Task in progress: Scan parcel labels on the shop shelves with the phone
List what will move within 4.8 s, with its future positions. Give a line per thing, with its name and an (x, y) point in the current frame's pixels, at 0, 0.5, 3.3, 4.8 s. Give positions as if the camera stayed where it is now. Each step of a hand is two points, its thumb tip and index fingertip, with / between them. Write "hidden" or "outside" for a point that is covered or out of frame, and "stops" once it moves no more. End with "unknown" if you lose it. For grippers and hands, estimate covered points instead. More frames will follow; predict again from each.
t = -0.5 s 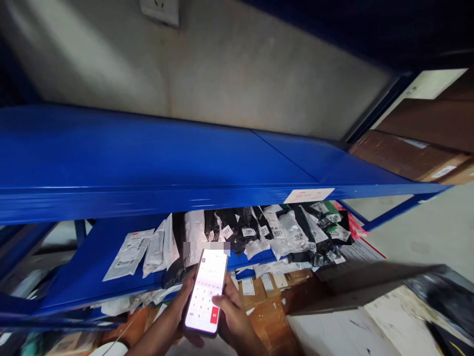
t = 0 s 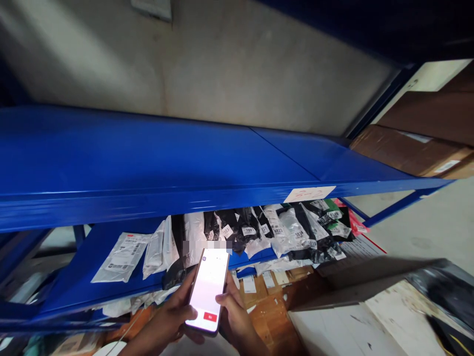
smartphone: (209, 290) (215, 290) hidden (191, 267)
long translucent white parcel: (195, 235) (195, 235) (173, 238) (171, 233)
left hand: (195, 316)/(200, 266) (199, 299)/(207, 270) (171, 260)/(172, 249) (167, 266)/(168, 250)

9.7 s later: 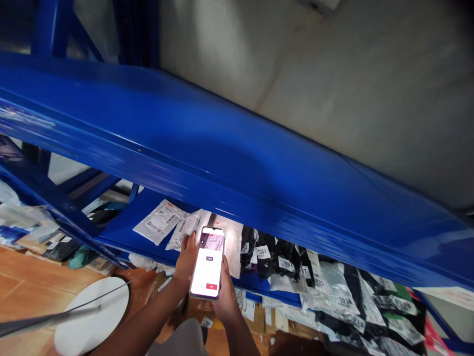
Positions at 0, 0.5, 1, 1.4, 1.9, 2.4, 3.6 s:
smartphone: (208, 262) (209, 264) (228, 281) (247, 284) (242, 284) (196, 270) (187, 257)
small white plastic mailer: (192, 226) (192, 226) (192, 226) (195, 227) (192, 227) (182, 221) (179, 216)
left hand: (204, 250)/(210, 237) (205, 251)/(210, 242) (199, 253)/(203, 236) (202, 251)/(202, 246) (190, 246)/(199, 236) (176, 235)/(182, 225) (172, 234)/(177, 225)
right hand: (220, 260)/(214, 252) (214, 274)/(218, 251) (226, 299)/(239, 266) (242, 297)/(257, 270) (243, 300)/(251, 271) (200, 275)/(207, 257) (191, 254)/(198, 243)

